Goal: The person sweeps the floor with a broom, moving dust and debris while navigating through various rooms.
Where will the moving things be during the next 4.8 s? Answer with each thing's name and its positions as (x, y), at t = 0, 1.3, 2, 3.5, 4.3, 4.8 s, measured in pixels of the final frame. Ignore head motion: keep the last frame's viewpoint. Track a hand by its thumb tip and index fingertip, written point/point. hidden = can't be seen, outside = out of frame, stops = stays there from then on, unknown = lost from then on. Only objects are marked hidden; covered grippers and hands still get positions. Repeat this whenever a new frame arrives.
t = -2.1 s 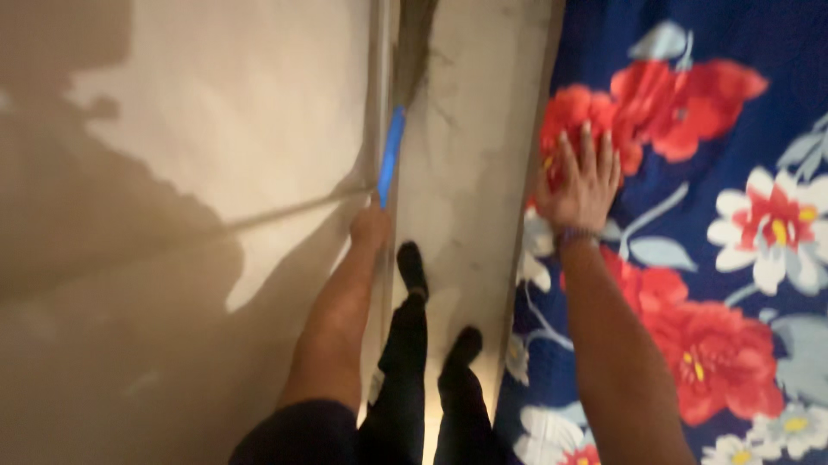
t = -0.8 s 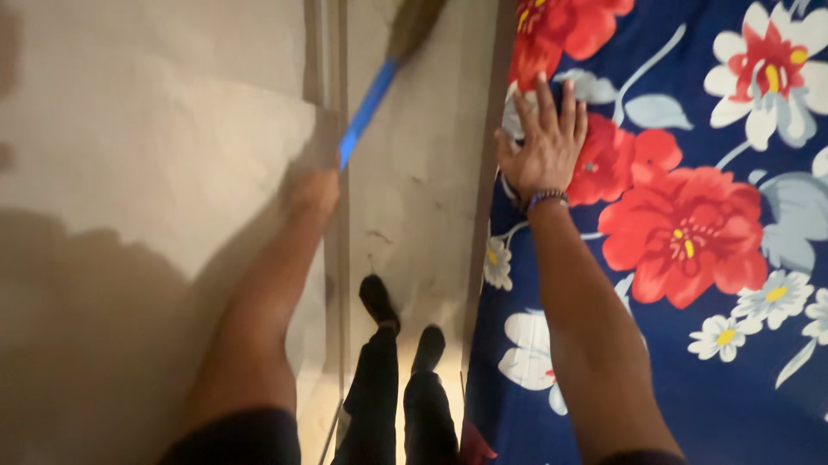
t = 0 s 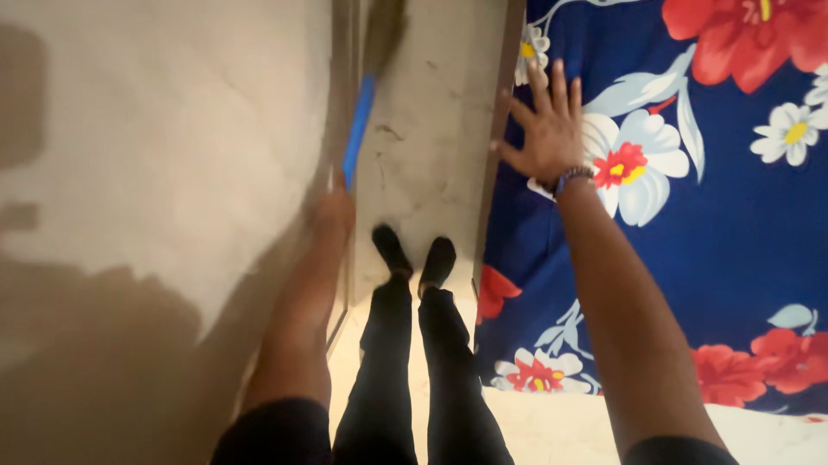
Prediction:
grass broom with blue handle: (369, 80) (360, 208) (350, 363) (377, 393) (369, 114) (382, 148)
left hand: (352, 193)/(343, 166) (360, 326)/(347, 308) outside outside (366, 230)/(358, 232) (354, 292)/(345, 284)
right hand: (495, 148)/(504, 95) (494, 214)/(518, 186) (483, 324)/(507, 289) (490, 317)/(503, 292) (485, 328)/(499, 300) (519, 98)/(567, 24)

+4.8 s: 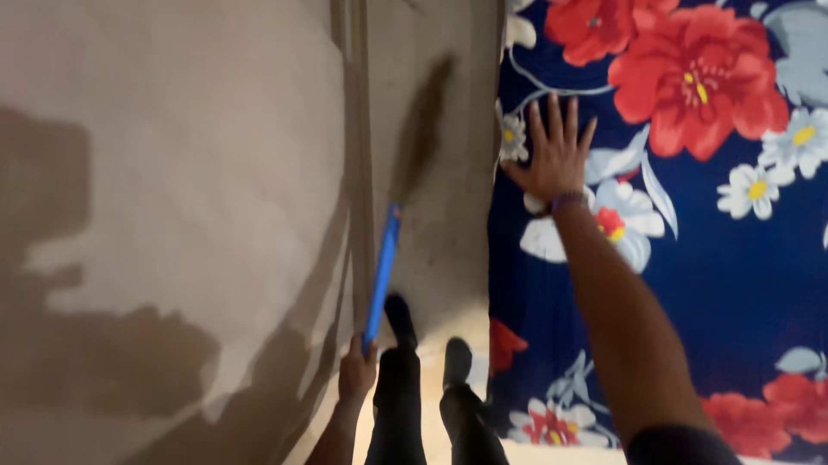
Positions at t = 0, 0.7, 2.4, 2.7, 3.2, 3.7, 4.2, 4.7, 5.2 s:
grass broom with blue handle: (395, 209) outside outside (397, 86) (406, 229) (404, 317) (375, 312) (432, 442) (265, 407)
left hand: (375, 340)/(368, 333) outside (303, 25)/(301, 23) (323, 106)/(321, 113) (344, 270)/(336, 263) (369, 385)/(367, 380) (364, 398)/(355, 381) outside outside/(181, 458)
right hand: (502, 166)/(534, 108) outside outside (478, 117)/(479, 72) (493, 292)/(498, 241) (486, 377)/(495, 334) (488, 410)/(495, 372) (498, 449)/(503, 413) outside/(304, 463)

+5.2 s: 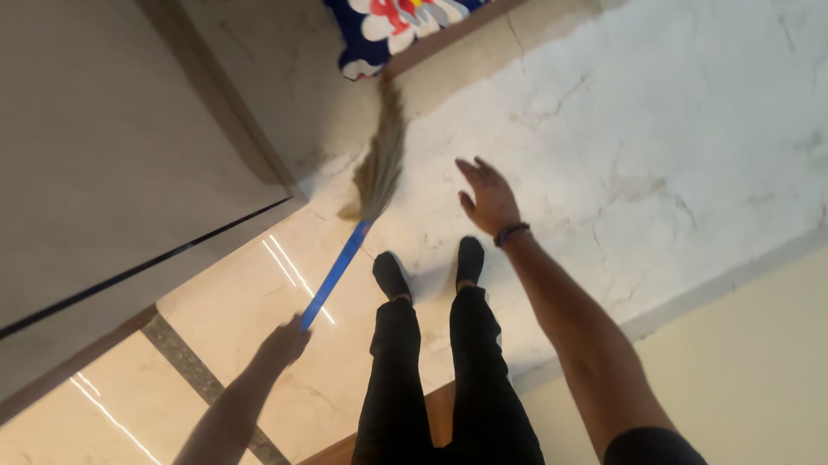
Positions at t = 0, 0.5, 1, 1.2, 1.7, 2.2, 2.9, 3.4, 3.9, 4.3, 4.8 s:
grass broom with blue handle: (364, 226) (409, 172) (564, 112) (598, 106) (580, 116) (657, 80) (726, 111) (556, 12) (674, 19) (700, 24) outside
left hand: (312, 330)/(302, 319) (344, 273)/(333, 268) (484, 179)/(469, 181) (509, 187)/(491, 194) (535, 216)/(529, 211) (563, 179)/(560, 172) (635, 124)/(631, 112) (495, 76)/(496, 42) (619, 88)/(596, 80) (660, 111)/(641, 127) (737, 30)/(710, 34)
right hand: (463, 196)/(460, 163) (500, 249)/(512, 218) (554, 198)/(571, 165) (541, 184)/(563, 160) (506, 191)/(494, 202) (563, 177)/(569, 167) (631, 114)/(633, 125) (719, 101)/(719, 89) (765, 134)/(775, 115) outside outside

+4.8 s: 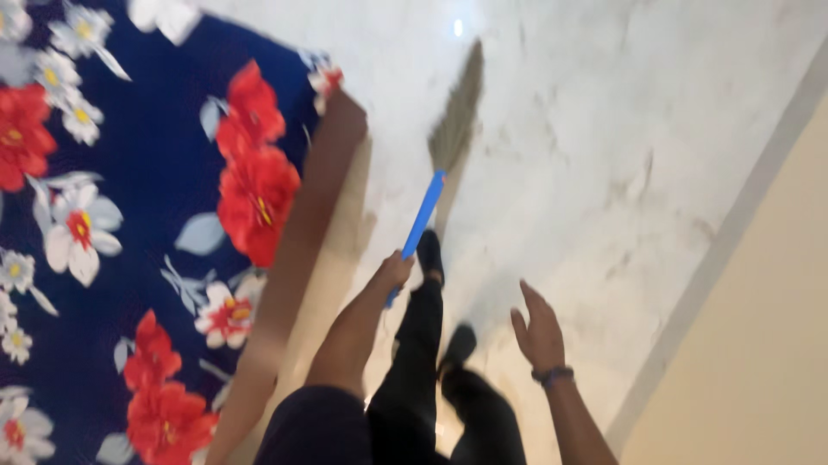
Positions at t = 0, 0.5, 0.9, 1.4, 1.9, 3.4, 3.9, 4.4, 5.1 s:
grass broom with blue handle: (439, 176) (410, 127) (393, 113) (438, 21) outside outside outside outside outside
left hand: (413, 254)/(405, 257) (402, 199)/(396, 212) (444, 159)/(456, 172) (422, 104)/(418, 123) (330, 19)/(338, 37) outside outside outside outside
right hand: (514, 307)/(523, 279) (481, 164)/(484, 126) (477, 75)/(474, 45) outside outside outside outside outside outside

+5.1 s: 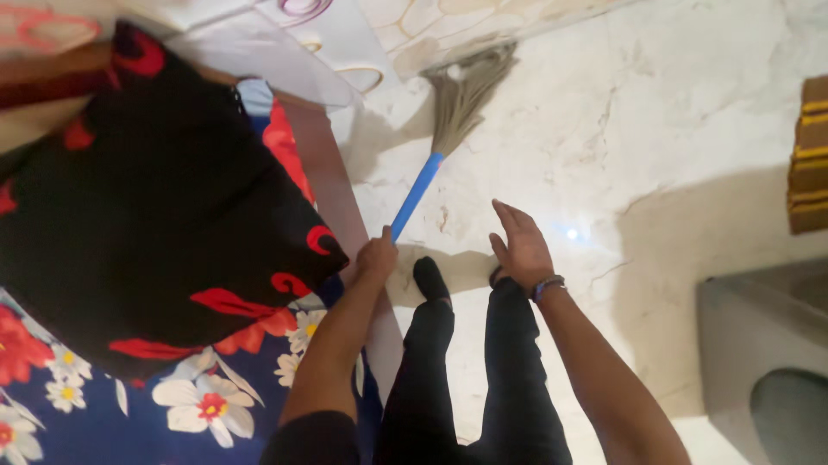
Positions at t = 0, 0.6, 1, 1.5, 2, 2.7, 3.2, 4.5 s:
grass broom with blue handle: (436, 159) (443, 138) (475, 123) (523, 67) (662, 20) (620, 123) (770, 32) hidden
brown doormat with yellow stripes: (811, 155) (811, 155) (811, 155) (811, 155) (811, 155) (811, 155) (811, 155) outside
left hand: (389, 247)/(383, 237) (390, 203)/(382, 195) (396, 197)/(388, 182) (449, 116)/(448, 102) (565, 43)/(550, 42) (536, 77)/(539, 68) (689, 2)/outside unknown
right hand: (492, 236)/(496, 201) (552, 221)/(570, 192) (616, 192)/(643, 161) (626, 200)/(654, 181) (644, 161)/(676, 147) (676, 165)/(709, 159) (748, 169)/(780, 165) (799, 192)/(810, 196)

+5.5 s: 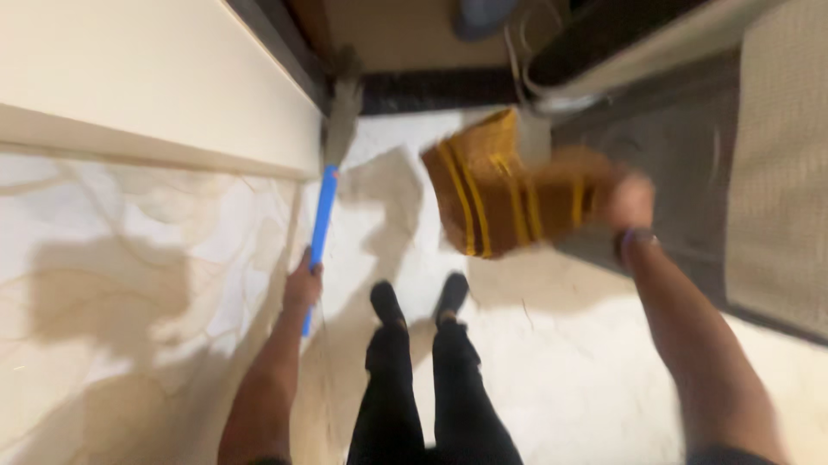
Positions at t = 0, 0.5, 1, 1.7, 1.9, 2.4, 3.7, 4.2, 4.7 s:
grass broom with blue handle: (331, 172) (361, 193) (348, 202) (398, 172) (461, 197) (352, 202) (488, 355) (373, 297) (502, 330)
brown doormat with yellow stripes: (511, 191) (490, 113) (398, 45) (377, 63) stops
left hand: (318, 268)/(305, 250) (358, 266)/(350, 252) (345, 281)/(336, 262) (375, 248)/(372, 231) (402, 252)/(403, 235) (338, 285)/(334, 269) (423, 404)/(416, 389) (345, 379)/(332, 370) (419, 356)/(413, 341)
right hand: (576, 202)/(581, 193) (520, 101)/(521, 90) (514, 60)/(533, 12) (494, 261)/(496, 233) (479, 270)/(480, 243) (490, 340)/(499, 314) outside/(520, 443) (504, 463)/(520, 441) (512, 447)/(532, 432)

